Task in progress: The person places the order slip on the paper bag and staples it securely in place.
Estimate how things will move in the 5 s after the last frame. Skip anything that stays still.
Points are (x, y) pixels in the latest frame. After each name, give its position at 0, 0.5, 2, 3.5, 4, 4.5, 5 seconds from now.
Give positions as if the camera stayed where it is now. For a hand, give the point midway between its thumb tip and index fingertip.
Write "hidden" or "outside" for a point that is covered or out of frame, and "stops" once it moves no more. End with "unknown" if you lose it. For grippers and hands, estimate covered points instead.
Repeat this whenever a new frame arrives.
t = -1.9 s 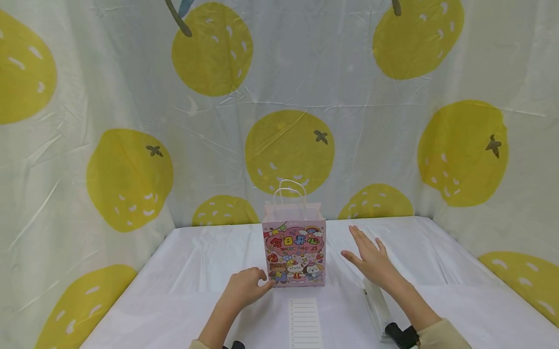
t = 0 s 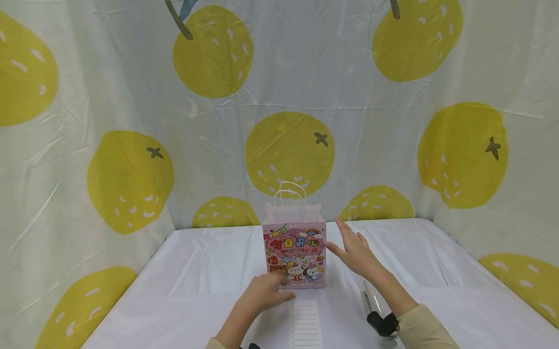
white order slip: (306, 326) (306, 326) (306, 326) (313, 317) (309, 284) (303, 267) (301, 259)
left hand: (297, 294) (303, 297) (311, 315) (312, 298) (303, 266) (299, 252) (297, 243)
right hand: (337, 231) (332, 226) (324, 214) (318, 217) (317, 222) stops

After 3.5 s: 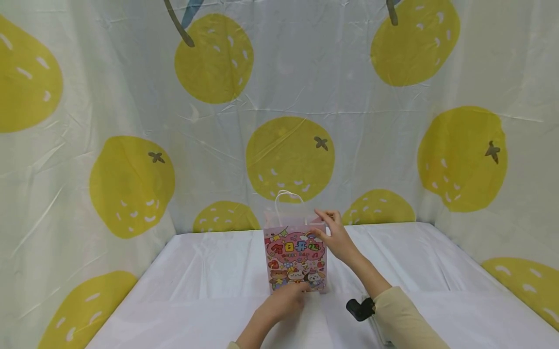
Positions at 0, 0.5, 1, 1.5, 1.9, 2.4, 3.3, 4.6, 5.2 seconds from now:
white order slip: (314, 322) (309, 288) (304, 271) (302, 263) (299, 259) stops
left hand: (313, 302) (303, 270) (299, 256) (297, 246) (297, 239) (297, 234) (296, 231) (283, 240) (286, 243)
right hand: (318, 220) (317, 226) (317, 227) (317, 229) (315, 229) stops

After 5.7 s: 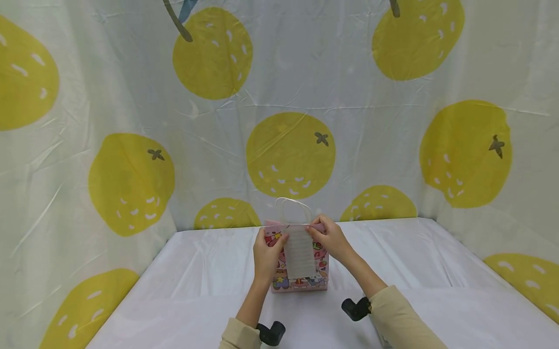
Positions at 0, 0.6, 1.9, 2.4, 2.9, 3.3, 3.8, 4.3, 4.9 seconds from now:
right hand: (315, 231) (316, 231) (316, 230) (315, 230) (317, 230) (322, 227) (327, 236) (327, 241) (327, 244)

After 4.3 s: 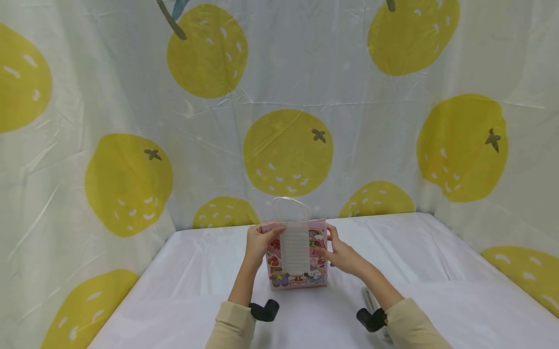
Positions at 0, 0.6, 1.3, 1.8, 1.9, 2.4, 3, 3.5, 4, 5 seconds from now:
white stapler: (373, 303) (373, 303) (373, 303) (373, 303) (373, 303) (373, 303) (373, 303) (383, 309) (381, 306) (374, 295)
right hand: (324, 239) (324, 241) (329, 243) (343, 250) (347, 253) (368, 270) (386, 286) (386, 307) (387, 313) (381, 299)

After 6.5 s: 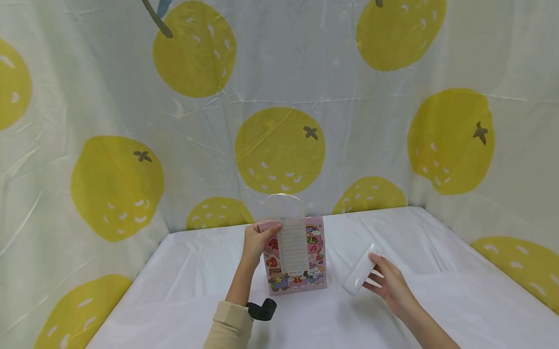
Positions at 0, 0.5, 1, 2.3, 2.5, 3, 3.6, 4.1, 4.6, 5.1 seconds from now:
white stapler: (362, 269) (358, 263) (357, 250) (350, 214) (348, 209) (341, 200) (329, 193) (315, 194) (306, 196) (300, 198)
right hand: (376, 255) (379, 247) (362, 242) (348, 203) (345, 199) (336, 193) (323, 193) (311, 200) (307, 201) (304, 203)

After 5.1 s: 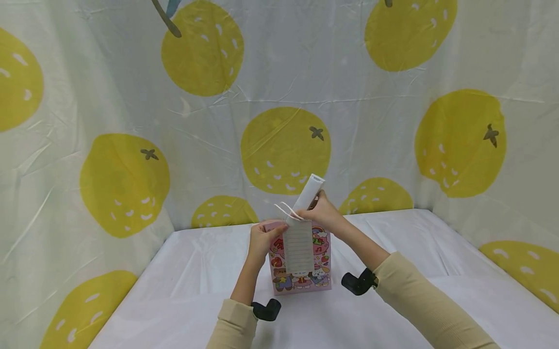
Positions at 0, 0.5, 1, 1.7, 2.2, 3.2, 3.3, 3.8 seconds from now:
white stapler: (306, 199) (299, 201) (295, 201) (295, 203) (296, 202) stops
left hand: (291, 227) (291, 227) (291, 227) (292, 226) (296, 226) (303, 230) stops
right hand: (309, 204) (303, 207) (299, 205) (300, 207) (302, 207) (302, 213) stops

